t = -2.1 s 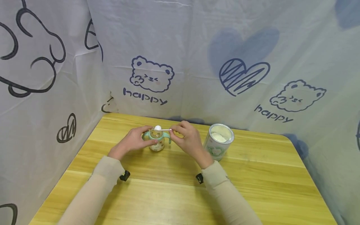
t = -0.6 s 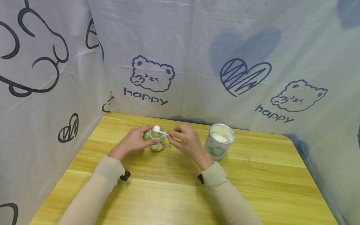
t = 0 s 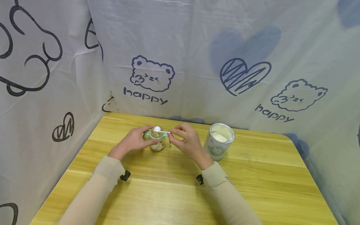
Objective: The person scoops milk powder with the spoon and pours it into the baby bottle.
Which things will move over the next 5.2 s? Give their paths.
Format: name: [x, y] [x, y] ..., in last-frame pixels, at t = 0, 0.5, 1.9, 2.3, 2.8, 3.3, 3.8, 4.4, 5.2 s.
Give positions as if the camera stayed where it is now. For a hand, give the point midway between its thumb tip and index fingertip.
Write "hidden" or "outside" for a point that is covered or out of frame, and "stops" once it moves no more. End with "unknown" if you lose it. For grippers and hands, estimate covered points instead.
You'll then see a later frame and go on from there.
white plastic measuring spoon: [161, 131] [167, 126] [210, 118] [219, 121] [225, 125] [229, 130] [225, 135] [225, 136] [221, 135]
left hand: [157, 132] [156, 132] [176, 122] [189, 122] [202, 126] [210, 128] [214, 130] stops
right hand: [169, 133] [175, 125] [221, 116] [230, 119] [236, 123] [239, 128] [232, 132] [228, 133] [222, 135]

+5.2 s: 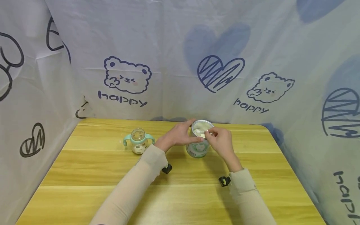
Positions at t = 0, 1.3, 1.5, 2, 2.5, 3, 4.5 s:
right hand: [204, 132] [204, 134] [205, 133] [208, 131] [213, 129] [215, 130] [212, 126]

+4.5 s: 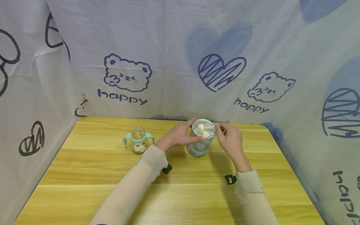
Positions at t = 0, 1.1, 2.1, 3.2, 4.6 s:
white plastic measuring spoon: [207, 128] [206, 126] [207, 127] [204, 120] [159, 123]
left hand: [198, 127] [198, 126] [197, 127] [178, 121] [139, 130]
right hand: [213, 126] [211, 125] [216, 126] [213, 119] [168, 120]

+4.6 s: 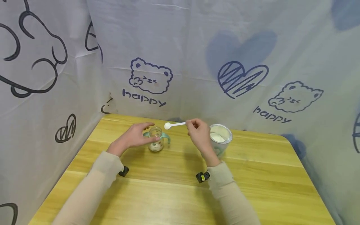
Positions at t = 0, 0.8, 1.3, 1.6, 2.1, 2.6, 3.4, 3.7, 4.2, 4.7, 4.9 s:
white plastic measuring spoon: [175, 124] [164, 127] [163, 128] [162, 129] [162, 129] [161, 129] [161, 129] stops
right hand: [185, 122] [174, 124] [172, 126] [170, 126] [170, 127] [169, 127] [168, 128] [167, 129] [167, 130] [167, 132] [167, 134]

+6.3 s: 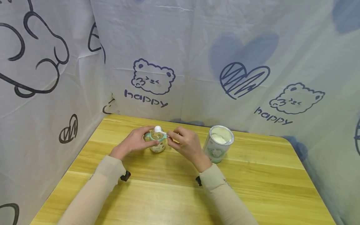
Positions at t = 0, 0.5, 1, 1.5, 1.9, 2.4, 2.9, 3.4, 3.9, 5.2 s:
white plastic measuring spoon: [161, 131] [164, 128] [169, 128] [175, 126] [188, 122] [203, 122] [216, 124] [226, 127] [230, 131] [228, 137]
left hand: [158, 133] [157, 133] [158, 134] [159, 133] [165, 130] [175, 127] [187, 128] [200, 129] [208, 132] [215, 134]
right hand: [168, 135] [172, 131] [178, 126] [184, 125] [197, 122] [213, 122] [225, 125] [235, 129] [239, 133] [237, 137]

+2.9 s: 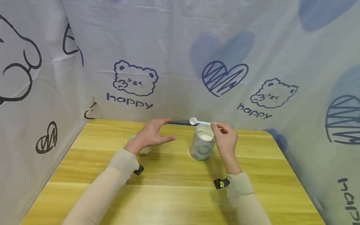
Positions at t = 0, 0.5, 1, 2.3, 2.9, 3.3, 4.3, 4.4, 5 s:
white plastic measuring spoon: [201, 122] [210, 125] [215, 128] [213, 134] [211, 135] [211, 135] [210, 135] stops
left hand: [173, 128] [186, 128] [194, 131] [201, 132] stops
right hand: [210, 123] [219, 126] [224, 130] [221, 134] [213, 133] [214, 134] [214, 134] [214, 134] [211, 135]

